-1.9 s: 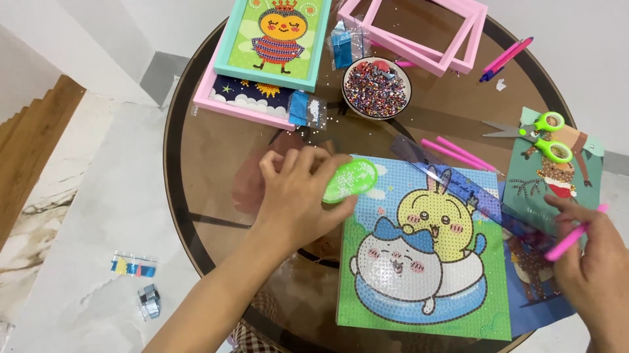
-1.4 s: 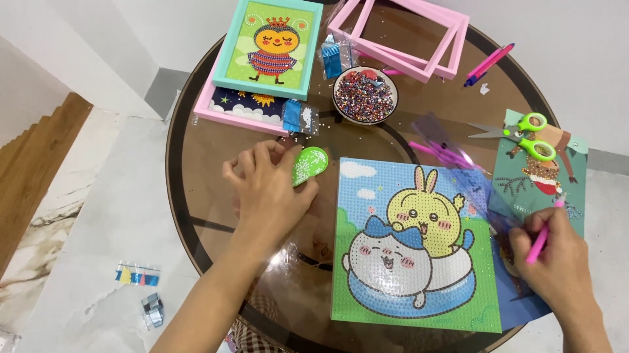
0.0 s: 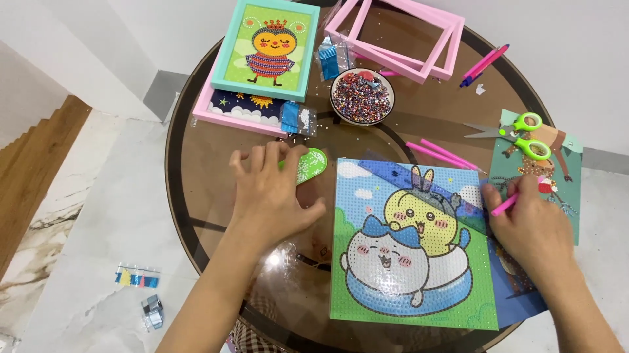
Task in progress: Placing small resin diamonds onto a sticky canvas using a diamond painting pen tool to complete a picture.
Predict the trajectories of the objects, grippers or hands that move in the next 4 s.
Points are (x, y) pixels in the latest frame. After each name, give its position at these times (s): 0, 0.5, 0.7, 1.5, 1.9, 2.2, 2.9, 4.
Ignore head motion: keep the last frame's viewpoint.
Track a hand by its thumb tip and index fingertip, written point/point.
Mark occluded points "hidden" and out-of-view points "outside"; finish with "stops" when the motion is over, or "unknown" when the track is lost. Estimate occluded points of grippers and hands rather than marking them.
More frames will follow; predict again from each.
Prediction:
green oval bead tray: (307, 165) (305, 168) (320, 170) (351, 194) stops
pink diamond painting pen: (511, 202) (481, 205) (444, 180) (411, 205) (407, 210) (406, 211) (426, 233) (400, 268)
left hand: (322, 201)/(299, 152) (304, 182)/(281, 160) (319, 186)/(306, 160) (345, 211)/(345, 178) (346, 211)/(345, 179) (345, 212)/(344, 180) (344, 213)/(340, 181) (351, 213)/(341, 179)
right hand: (488, 189)/(513, 200) (456, 190)/(446, 168) (409, 178)/(397, 166) (379, 202)/(367, 203) (373, 209)/(363, 208) (373, 212)/(361, 209) (392, 242)/(380, 246) (369, 274)/(361, 275)

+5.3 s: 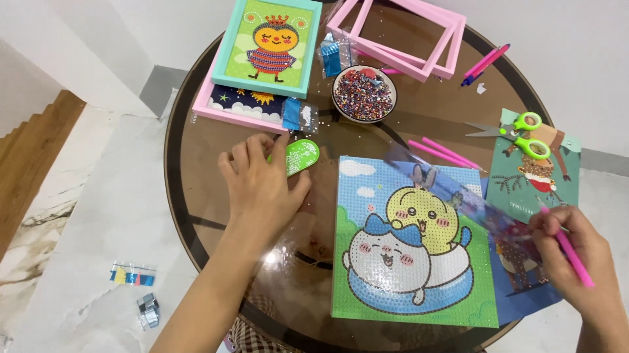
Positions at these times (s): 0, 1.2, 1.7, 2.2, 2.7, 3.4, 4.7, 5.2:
green oval bead tray: (298, 157) (304, 162) (353, 194) (356, 198) stops
pink diamond painting pen: (567, 248) (564, 217) (452, 210) (416, 204) (412, 206) (417, 206) (403, 258) (404, 261)
translucent blue ruler: (474, 204) (499, 190) stops
left hand: (303, 169)/(282, 136) (304, 175)/(286, 153) (354, 217)/(347, 177) (352, 216)/(355, 179) (353, 214)/(357, 178) (353, 215)/(355, 179) (358, 214)/(352, 177) (359, 215)/(353, 178)
right hand: (540, 232)/(548, 237) (545, 192)/(554, 195) (420, 193)/(422, 182) (385, 204)/(376, 201) (382, 205)/(373, 201) (384, 204)/(374, 200) (373, 264)/(367, 266) (375, 265)/(364, 265)

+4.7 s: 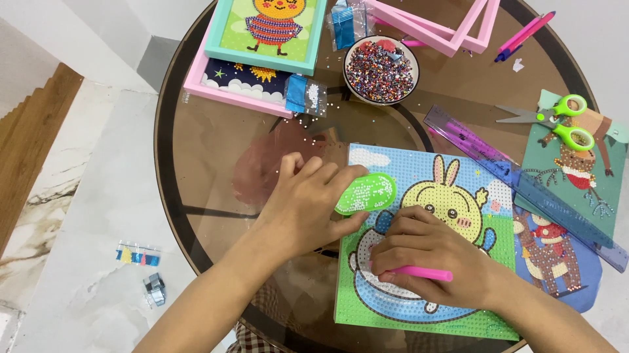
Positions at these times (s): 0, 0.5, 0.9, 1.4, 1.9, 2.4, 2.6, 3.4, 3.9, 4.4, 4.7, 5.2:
green oval bead tray: (365, 193) (366, 195) (365, 194) (333, 155) (312, 151) (308, 154) (308, 154) (318, 158) (316, 160) (367, 199) stops
pink diamond painting pen: (417, 272) (418, 276) (418, 275) outside (574, 208) (546, 316) (540, 315) (590, 223) (484, 202) (446, 190) (433, 189) (433, 188)
translucent blue ruler: (524, 185) (524, 185) (524, 185) (524, 185) (524, 184) (490, 288) (483, 285) (542, 178) stops
left hand: (366, 213)/(361, 171) (367, 214)/(362, 173) (365, 214)/(362, 171) (341, 175)/(321, 134) (319, 162)/(293, 124) (374, 279)/(387, 171) (372, 279)/(386, 173) (323, 184)/(305, 146) (317, 174)/(293, 149) (359, 216)/(355, 181) stops
right hand: (381, 278)/(374, 276) (383, 279)/(371, 276) (383, 278)/(371, 273) (609, 172)/(568, 178) (544, 230)/(551, 190) (542, 315)/(505, 286) (542, 312)/(501, 286) (582, 212)/(572, 187) (473, 198)/(426, 185) (409, 188)/(401, 181) (403, 188)/(394, 186) (403, 188)/(394, 186)

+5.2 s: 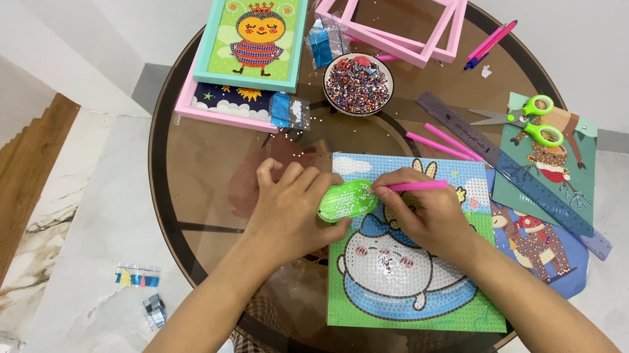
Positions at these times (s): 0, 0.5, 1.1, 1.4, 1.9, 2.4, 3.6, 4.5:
green oval bead tray: (348, 200) (345, 199) (345, 199) (345, 200) (345, 199) (340, 192) (293, 160) (298, 157)
pink diamond painting pen: (410, 186) (434, 193) (391, 256) (390, 257) (389, 256) (412, 234) (595, 174) (563, 204)
translucent blue ruler: (512, 174) (512, 174) (512, 174) (512, 174) (512, 174) (512, 174) (535, 140) (500, 178)
left hand: (341, 218)/(337, 183) (342, 216)/(336, 182) (348, 219)/(334, 184) (346, 220)/(333, 185) (346, 221)/(332, 184) (343, 217)/(331, 176) (299, 160)/(280, 137) (327, 188)/(302, 138)
right hand: (383, 189)/(374, 187) (399, 200)/(386, 201) (364, 268)/(358, 265) (361, 270)/(355, 267) (362, 271)/(355, 268) (380, 253)/(370, 256) (572, 185)/(574, 172) (544, 198)/(559, 190)

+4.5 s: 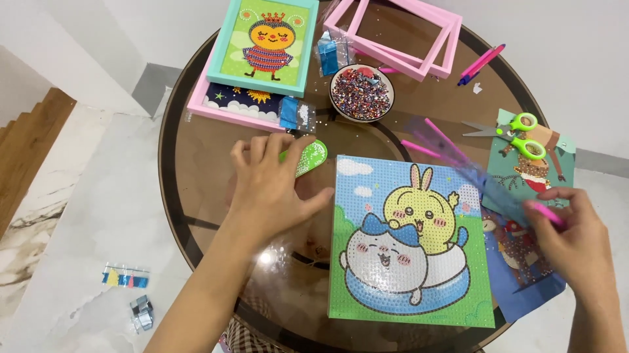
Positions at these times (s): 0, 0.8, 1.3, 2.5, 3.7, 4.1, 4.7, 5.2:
pink diamond painting pen: (544, 212) (527, 211) (429, 228) (461, 215) (410, 232) (407, 236) (410, 233) (442, 210)
translucent blue ruler: (488, 186) (511, 191) stops
left hand: (330, 189)/(309, 141) (312, 183)/(284, 147) (342, 215)/(337, 211) (359, 213)/(358, 229) (351, 223)/(342, 207) (350, 222)/(339, 207) (349, 224)/(339, 206) (300, 189)/(280, 144)
right hand: (527, 206)/(540, 200) (513, 200)/(487, 192) (416, 208)/(403, 206) (445, 204)/(418, 195) (382, 239)/(379, 238) (382, 242)/(380, 238) (380, 240)/(375, 240) (412, 207)/(402, 208)

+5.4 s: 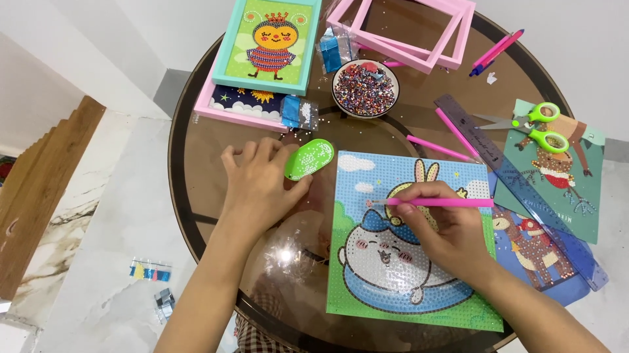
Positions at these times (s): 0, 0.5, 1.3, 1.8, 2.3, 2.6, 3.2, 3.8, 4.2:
green oval bead tray: (309, 159) (356, 198) (359, 200) (359, 200) (359, 196) (358, 196) (358, 195) (309, 153) (308, 157)
pink diamond painting pen: (436, 202) (449, 204) (419, 205) (423, 205) (420, 230) (416, 231) (417, 231) outside (565, 214)
left hand: (306, 179)/(291, 151) (349, 221)/(348, 184) (352, 220)/(353, 183) (352, 220)/(353, 183) (350, 217)/(350, 181) (349, 217)/(349, 181) (350, 215)/(350, 180) (311, 170)/(291, 143) (310, 173)/(294, 136)
right hand: (403, 206)/(397, 200) (405, 203)/(400, 195) (388, 204)/(380, 199) (390, 205)/(383, 200) (387, 240)/(377, 236) (383, 237)/(373, 233) (381, 237)/(373, 233) (586, 184)/(556, 194) (537, 226)/(564, 203)

